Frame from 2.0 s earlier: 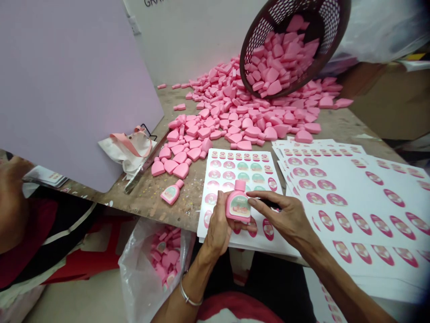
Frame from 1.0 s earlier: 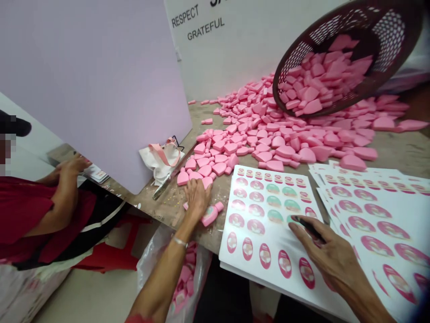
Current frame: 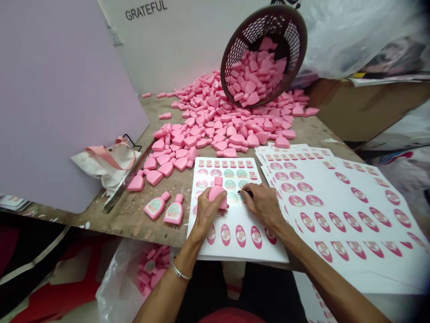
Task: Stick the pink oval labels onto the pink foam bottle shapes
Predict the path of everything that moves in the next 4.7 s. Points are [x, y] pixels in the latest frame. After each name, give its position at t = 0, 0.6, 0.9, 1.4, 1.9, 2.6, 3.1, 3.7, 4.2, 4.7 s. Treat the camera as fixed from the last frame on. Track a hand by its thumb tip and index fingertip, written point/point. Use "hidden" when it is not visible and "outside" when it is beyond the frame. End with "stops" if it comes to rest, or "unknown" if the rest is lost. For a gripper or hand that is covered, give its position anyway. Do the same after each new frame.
pink foam bottle: [217, 194] [219, 195] [219, 195] [223, 199] [223, 197] [224, 199] [224, 197] [179, 201] [185, 203] [185, 203]
pink foam bottle: [154, 177] [154, 177] [154, 177] [154, 177] [154, 177] [154, 177] [154, 177] [154, 177] [154, 177] [169, 176]
small black craft knife: [247, 192] [245, 195] [259, 191] [250, 197] [249, 196] [251, 196] [250, 195] [252, 191] [259, 192] [265, 193]
left hand: [227, 189]/[223, 192] [227, 191]/[224, 191] [213, 185]/[223, 191] [206, 186]/[229, 188] [206, 185]/[228, 187] [211, 185]/[231, 191] [226, 193]/[230, 189] [172, 193]/[178, 202] [159, 168]/[152, 171] [178, 170]/[175, 170]
right hand: [243, 191]/[243, 192] [238, 195]/[242, 195] [242, 189]/[245, 192] [233, 195]/[231, 192] [232, 194]/[231, 191] [234, 194]/[231, 191] [234, 194]/[233, 190] [237, 192]/[241, 184] [249, 192]/[250, 189] [261, 192]/[260, 192]

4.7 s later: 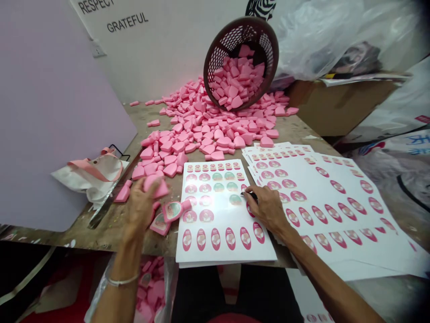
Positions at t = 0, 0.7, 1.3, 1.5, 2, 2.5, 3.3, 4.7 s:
pink foam bottle: [156, 186] [226, 202] [222, 202] [224, 202] [221, 204] [219, 203] hidden hidden
pink foam bottle: [123, 193] [123, 193] [123, 193] [123, 193] [123, 193] [123, 193] [123, 193] [183, 196]
small black craft knife: [252, 195] [249, 198] [255, 193] [251, 201] [248, 203] [247, 198] [183, 207] [238, 191]
left hand: [164, 180]/[162, 179] [231, 196]/[230, 197] [209, 191]/[226, 195] [208, 191]/[228, 192] [205, 192]/[227, 193] [229, 205]/[226, 196] [149, 209]/[152, 204] [186, 196]/[188, 197]
right hand: [248, 194]/[247, 194] [243, 197]/[245, 197] [244, 192]/[245, 194] [235, 199]/[232, 196] [231, 200]/[229, 197] [233, 198]/[235, 189] [180, 218]/[182, 205] [236, 189]/[238, 194]

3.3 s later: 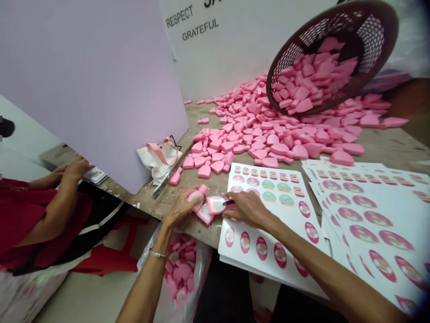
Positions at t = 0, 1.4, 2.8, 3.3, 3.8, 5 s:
pink foam bottle: [175, 177] [233, 192] [257, 200] [258, 200] [258, 199] [262, 205]
small black craft knife: [230, 203] [298, 204] [284, 198] [283, 200] [283, 195] [295, 204]
left hand: [200, 195]/[201, 192] [236, 193]/[235, 195] [271, 201]/[263, 197] [271, 200]/[264, 197] [271, 200]/[263, 197] [249, 189]/[268, 200]
right hand: [226, 212]/[227, 201] [296, 201]/[296, 206] [280, 196]/[280, 199] [279, 197]/[280, 199] [279, 194]/[279, 196] [279, 201]/[274, 198]

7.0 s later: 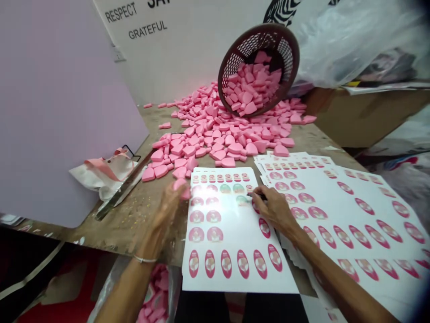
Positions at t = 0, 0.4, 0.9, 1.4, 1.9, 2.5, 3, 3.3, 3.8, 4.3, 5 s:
pink foam bottle: [181, 188] [234, 201] [233, 199] [230, 206] [228, 206] [219, 225] hidden hidden hidden hidden hidden
pink foam bottle: [179, 172] [179, 172] [179, 172] [179, 172] [179, 172] [179, 172] [179, 172] [181, 171] [216, 192] stops
small black craft knife: [259, 196] [256, 198] [260, 198] [257, 204] [254, 205] [252, 193] [249, 204] [251, 211] [246, 190] [242, 191] [242, 190]
left hand: [187, 184]/[187, 186] [242, 192]/[241, 195] [238, 191]/[238, 194] [216, 191]/[238, 197] [214, 190]/[238, 199] [224, 224]/[226, 220] [170, 185]/[169, 184] [186, 175]/[181, 172] [222, 186]/[220, 190] stops
right hand: [253, 194]/[254, 195] [253, 196]/[253, 198] [248, 198]/[256, 198] [243, 202]/[239, 198] [239, 202]/[237, 198] [234, 202]/[240, 187] [237, 205]/[238, 201] [243, 215]/[244, 206] [241, 192]/[242, 192] [237, 189]/[238, 191] [232, 189]/[239, 191]

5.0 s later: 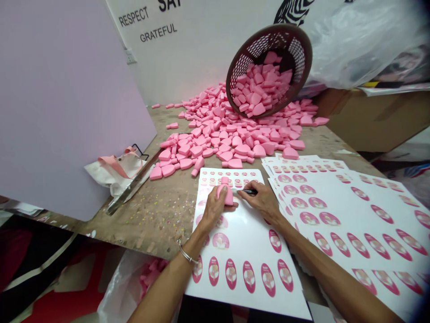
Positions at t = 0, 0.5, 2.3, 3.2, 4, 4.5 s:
pink foam bottle: [234, 163] [234, 163] [232, 163] [233, 192] [241, 193] [240, 192]
small black craft knife: [249, 191] [255, 197] [237, 159] [263, 187] [264, 190] [269, 191]
left hand: [229, 186]/[228, 189] [213, 184]/[234, 192] unknown
right hand: [239, 190]/[246, 192] [238, 194]/[236, 191] [232, 166]/[233, 160] [258, 184]/[259, 186] [257, 189]/[259, 191] [257, 188]/[264, 191]

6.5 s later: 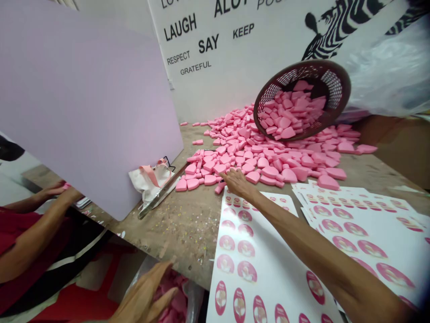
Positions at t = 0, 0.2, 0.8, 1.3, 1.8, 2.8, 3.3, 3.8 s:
pink foam bottle: [220, 187] [227, 177] [262, 252] [260, 250] [259, 250] [234, 248] [242, 248] [249, 240]
small black craft knife: hidden hidden [326, 268] outside outside [287, 242] [371, 261] outside
white sheet of oval labels: [265, 257] [265, 257] [272, 265] [394, 300] [353, 290] [248, 252] [314, 263] [417, 279]
left hand: [172, 288]/[173, 266] [204, 237]/[206, 237] [272, 248]/[270, 254] [272, 247]/[266, 247] [274, 250]/[268, 248] [246, 244]/[241, 242] [253, 244]/[250, 245] [261, 238]/[256, 238]
right hand: [230, 182]/[220, 176] [226, 180]/[227, 179] [319, 267]/[335, 276] outside [422, 274]/[429, 283] [284, 246]/[287, 245] unknown

